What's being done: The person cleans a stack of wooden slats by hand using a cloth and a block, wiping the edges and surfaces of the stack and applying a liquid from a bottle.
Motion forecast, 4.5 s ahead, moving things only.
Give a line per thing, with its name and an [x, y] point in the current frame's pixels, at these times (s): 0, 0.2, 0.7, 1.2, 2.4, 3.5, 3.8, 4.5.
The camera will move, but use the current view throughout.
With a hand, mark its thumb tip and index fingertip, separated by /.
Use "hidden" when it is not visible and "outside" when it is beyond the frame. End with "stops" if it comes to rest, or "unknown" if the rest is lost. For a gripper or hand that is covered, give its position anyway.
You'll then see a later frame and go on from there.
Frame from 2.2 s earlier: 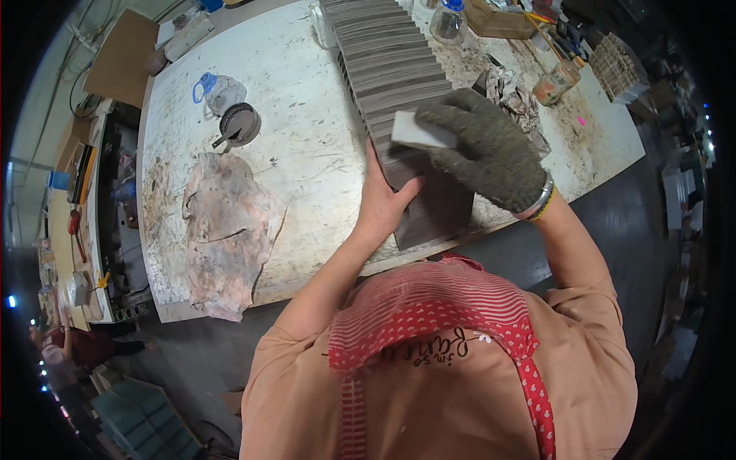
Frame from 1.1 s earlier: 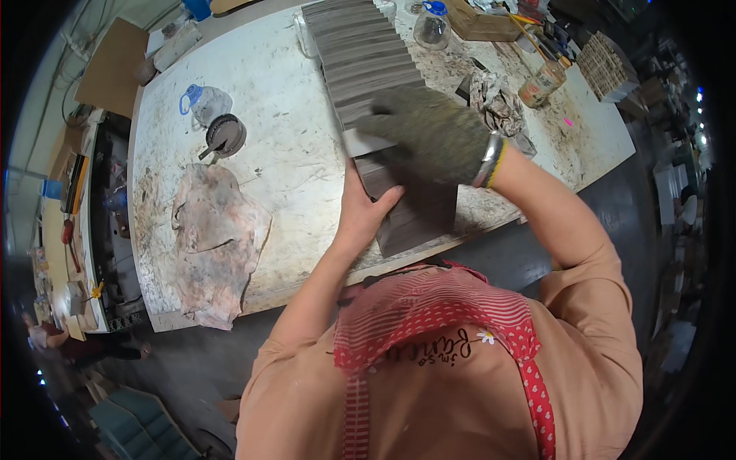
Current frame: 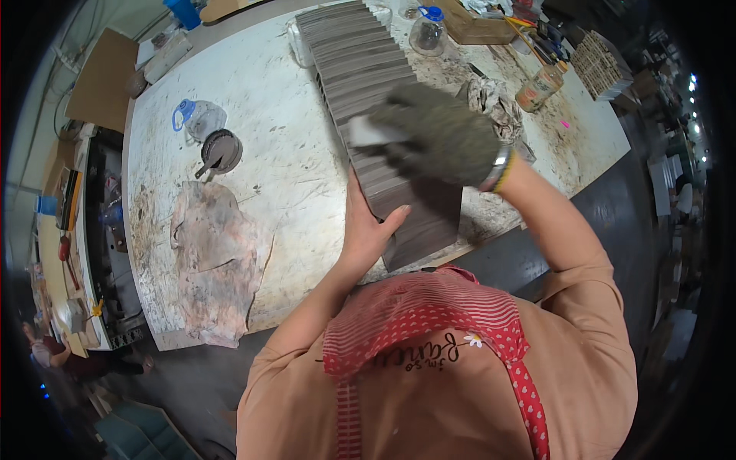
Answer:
small white-grey sanding block: [371, 131] [442, 114] [447, 139] [464, 157] [452, 93] [411, 78] [334, 89] [351, 94]
left hand: [406, 208]/[355, 161] [404, 208]/[352, 163] [403, 208]/[355, 161] [400, 207]/[355, 161] [401, 213]/[352, 172] [406, 216]/[357, 170] [406, 217]/[357, 172] [400, 221]/[354, 180]
right hand: [406, 137]/[392, 108] [456, 125]/[438, 97] [471, 147]/[452, 115] [483, 164]/[468, 131] [459, 105]/[446, 80] [425, 86]/[406, 76] [354, 86]/[348, 76] [367, 71]/[338, 69]

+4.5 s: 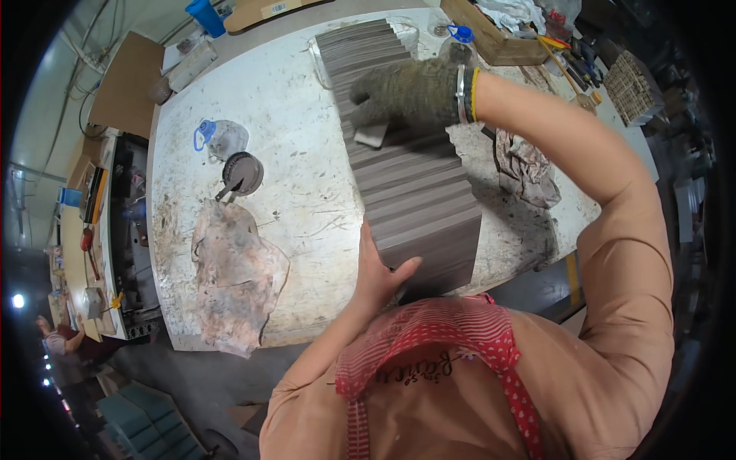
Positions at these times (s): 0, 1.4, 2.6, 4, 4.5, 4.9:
small white-grey sanding block: [370, 133] [346, 116] [445, 70] [462, 97] [351, 92] [347, 78]
left hand: [415, 260]/[372, 214] [412, 268]/[384, 230] [411, 270]/[379, 230] [309, 141]/[294, 125] stops
right hand: [387, 109]/[357, 105] [352, 95]/[334, 99] [437, 81]/[431, 69] [482, 112]/[468, 86] [375, 92]/[373, 80] [362, 86]/[355, 75]

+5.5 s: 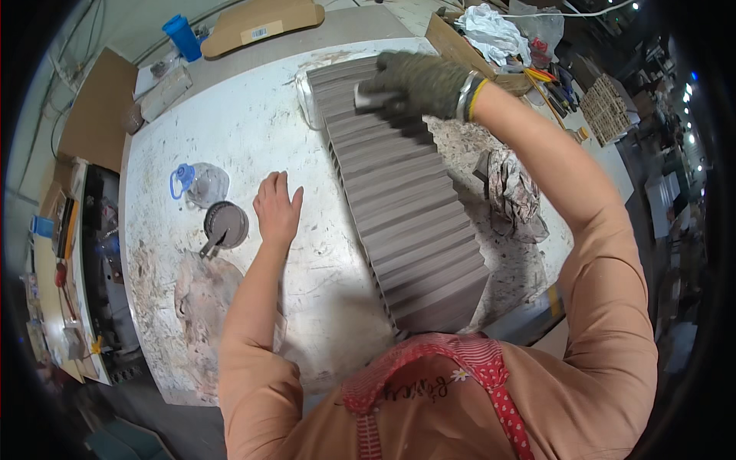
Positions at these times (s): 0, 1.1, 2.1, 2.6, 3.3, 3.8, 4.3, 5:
small white-grey sanding block: [369, 97] [421, 99] [416, 73] [323, 83] [399, 64] [345, 60] [322, 73] [387, 49]
right hand: [397, 99]/[375, 85] [434, 98]/[421, 92] [416, 72]/[410, 65] [346, 81]/[343, 71] [392, 62]/[386, 59] [370, 58]/[353, 59] [339, 60]/[325, 60] [397, 47]/[384, 45]

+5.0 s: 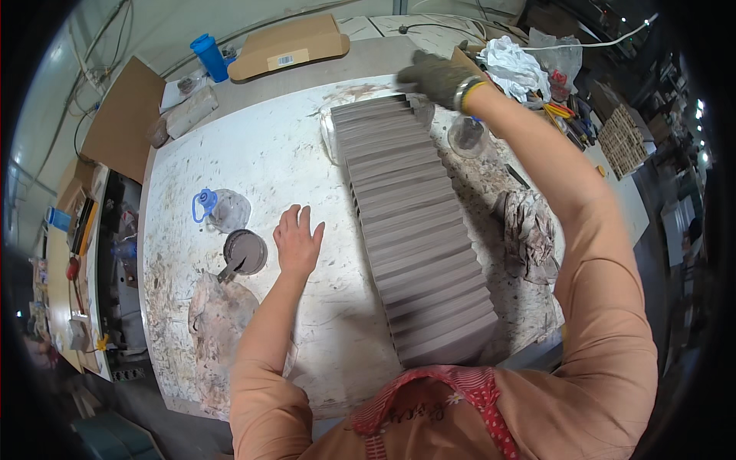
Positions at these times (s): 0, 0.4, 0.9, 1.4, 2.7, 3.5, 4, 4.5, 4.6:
small white-grey sanding block: [409, 86] [389, 118] [443, 104] [338, 126] [417, 121] [418, 150] [475, 163] [417, 187] [331, 215]
right hand: [420, 86]/[407, 82] [413, 104]/[395, 102] [447, 107]/[435, 97] [369, 125]/[358, 119] [430, 126]/[424, 123] [452, 144]/[430, 139] [490, 174]/[473, 160] [442, 211]/[427, 167] [335, 253]/[334, 203]

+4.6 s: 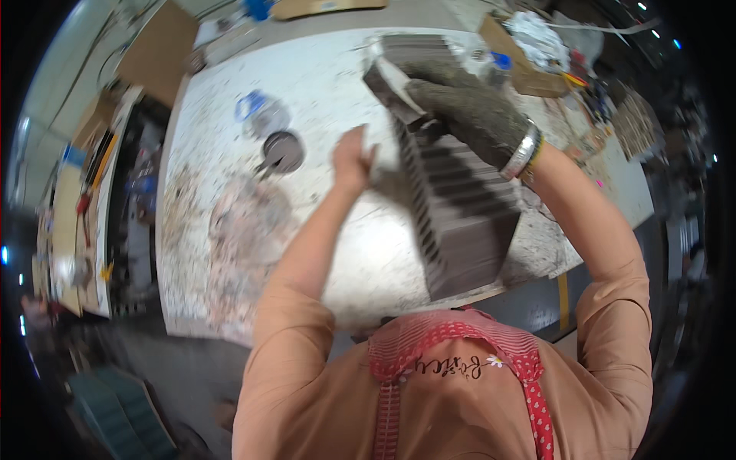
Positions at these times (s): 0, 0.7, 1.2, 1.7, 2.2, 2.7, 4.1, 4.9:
small white-grey sanding block: [393, 89] [283, 195] [247, 239] stops
crumpled stained white rag: [534, 200] [534, 200] [538, 164] [533, 172] [445, 184] [377, 211] [358, 227] [455, 157]
left hand: [375, 146]/[362, 127] [368, 247]/[360, 229] [450, 258]/[413, 222] [460, 244]/[434, 222] [450, 253]/[420, 222] [452, 242]/[439, 220] [427, 242]/[426, 218] [426, 238]/[413, 203]
right hand: [411, 89]/[401, 75] [276, 234]/[259, 215] [539, 180]/[559, 161] [557, 205]/[557, 168] [479, 220]/[468, 198] [426, 233]/[414, 210] [364, 208]/[359, 186] [471, 167]/[463, 132]

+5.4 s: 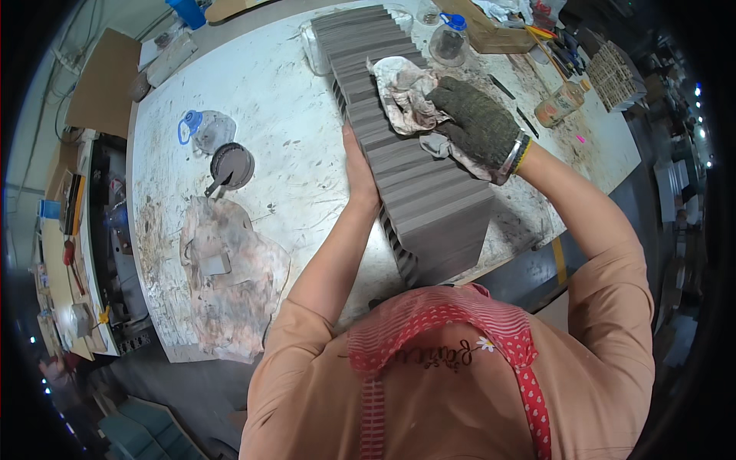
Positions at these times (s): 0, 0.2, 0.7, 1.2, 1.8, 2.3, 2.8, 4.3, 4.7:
small white-grey sanding block: [215, 264] [215, 264] [215, 264] [215, 264] [215, 264] [215, 264] [215, 264] [205, 258] [386, 130]
crumpled stained white rag: [414, 103] [416, 101] [325, 140] [346, 114] [416, 74] [405, 72] [427, 84] [464, 121] [443, 122]
left hand: [346, 121]/[377, 108] [343, 125]/[374, 113] [344, 136]/[361, 127] [347, 147]/[375, 143] [334, 112]/[368, 111] [339, 117]/[373, 113] [343, 122]/[379, 115] [200, 262]/[191, 251] [364, 156]/[388, 119]
right hand: [440, 122]/[431, 88] [434, 111]/[429, 85] [327, 139]/[324, 121] [353, 109]/[348, 88] [411, 75]/[409, 55] [395, 69]/[395, 64] [429, 99]/[421, 76] [477, 123]/[462, 90] [456, 132]/[440, 112]

